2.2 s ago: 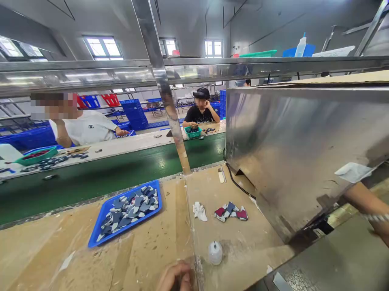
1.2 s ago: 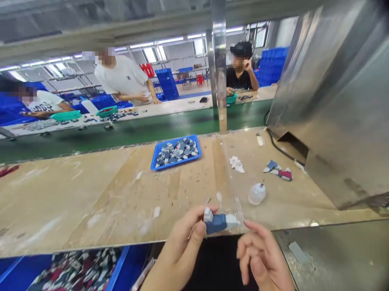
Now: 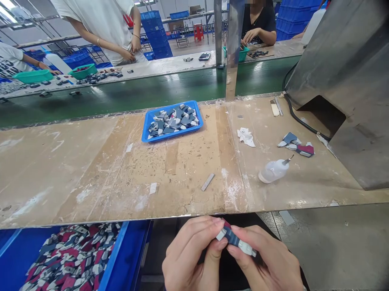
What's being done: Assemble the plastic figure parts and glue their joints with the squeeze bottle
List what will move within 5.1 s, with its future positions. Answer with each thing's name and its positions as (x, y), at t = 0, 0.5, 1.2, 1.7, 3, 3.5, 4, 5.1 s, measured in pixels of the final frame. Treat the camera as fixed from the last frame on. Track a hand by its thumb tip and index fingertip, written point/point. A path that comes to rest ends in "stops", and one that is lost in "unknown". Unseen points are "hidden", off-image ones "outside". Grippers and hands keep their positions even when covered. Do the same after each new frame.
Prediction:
blue, maroon and white plastic figure part: (233, 238) (225, 212) (226, 215) (227, 218) (221, 217) (224, 216) (227, 214) (222, 205)
left hand: (219, 234)/(226, 228) (220, 202)/(229, 197) (223, 207)/(229, 195) (221, 201)/(227, 196) (214, 204)/(221, 198) (220, 203)/(224, 194) (225, 205)/(224, 195) (230, 207)/(227, 202)
right hand: (231, 247)/(229, 237) (231, 204)/(224, 201) (229, 199)/(225, 204) (228, 201)/(221, 200) (228, 201)/(231, 207) (228, 195)/(228, 201) (226, 227)/(229, 202) (236, 211)/(226, 208)

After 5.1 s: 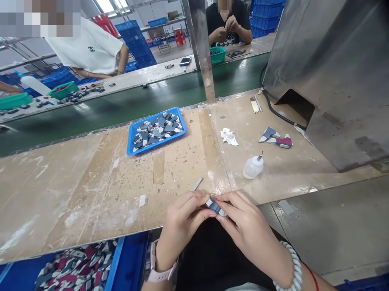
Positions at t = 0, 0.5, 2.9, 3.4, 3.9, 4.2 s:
blue, maroon and white plastic figure part: (215, 207) (217, 208) (224, 188) stops
translucent glue squeeze bottle: (253, 167) (253, 167) hidden (251, 195) (245, 184) (249, 181)
left hand: (215, 210)/(211, 205) (208, 209)/(207, 199) (210, 192)/(217, 196) (211, 196)/(217, 200) (210, 195)/(217, 199) (216, 196)/(218, 197)

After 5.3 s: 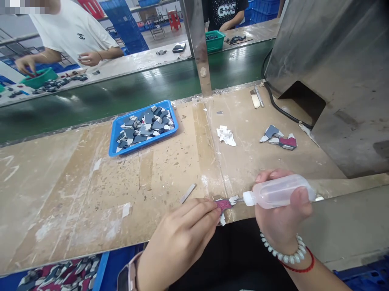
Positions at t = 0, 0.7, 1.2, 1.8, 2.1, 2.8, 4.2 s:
blue, maroon and white plastic figure part: (224, 205) (228, 201) (228, 204) (225, 198) (229, 199) (222, 190) (221, 197)
translucent glue squeeze bottle: (281, 192) (289, 232) (290, 233) (289, 233) (295, 223) (295, 221) (266, 198)
left hand: (215, 219)/(226, 212) (227, 213)/(220, 219) (225, 212)/(222, 218) (229, 209)/(216, 220) (230, 212)/(220, 217) (219, 200)/(210, 211) (221, 199)/(212, 212)
right hand: (297, 185)/(272, 183) (261, 228)/(285, 220) (265, 228)/(289, 222) (264, 228)/(290, 223) (270, 221)/(297, 216) (272, 217)/(294, 210) (250, 198)/(262, 199)

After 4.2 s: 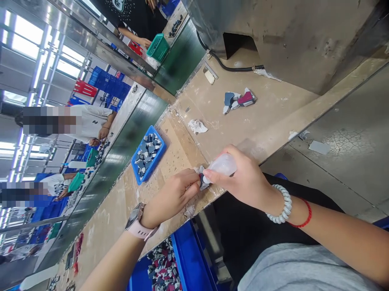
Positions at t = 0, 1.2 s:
translucent glue squeeze bottle: (222, 167) (246, 148)
left hand: (200, 182)/(200, 193) (202, 189)/(199, 195)
right hand: (203, 174)/(221, 169) (247, 136)/(251, 139)

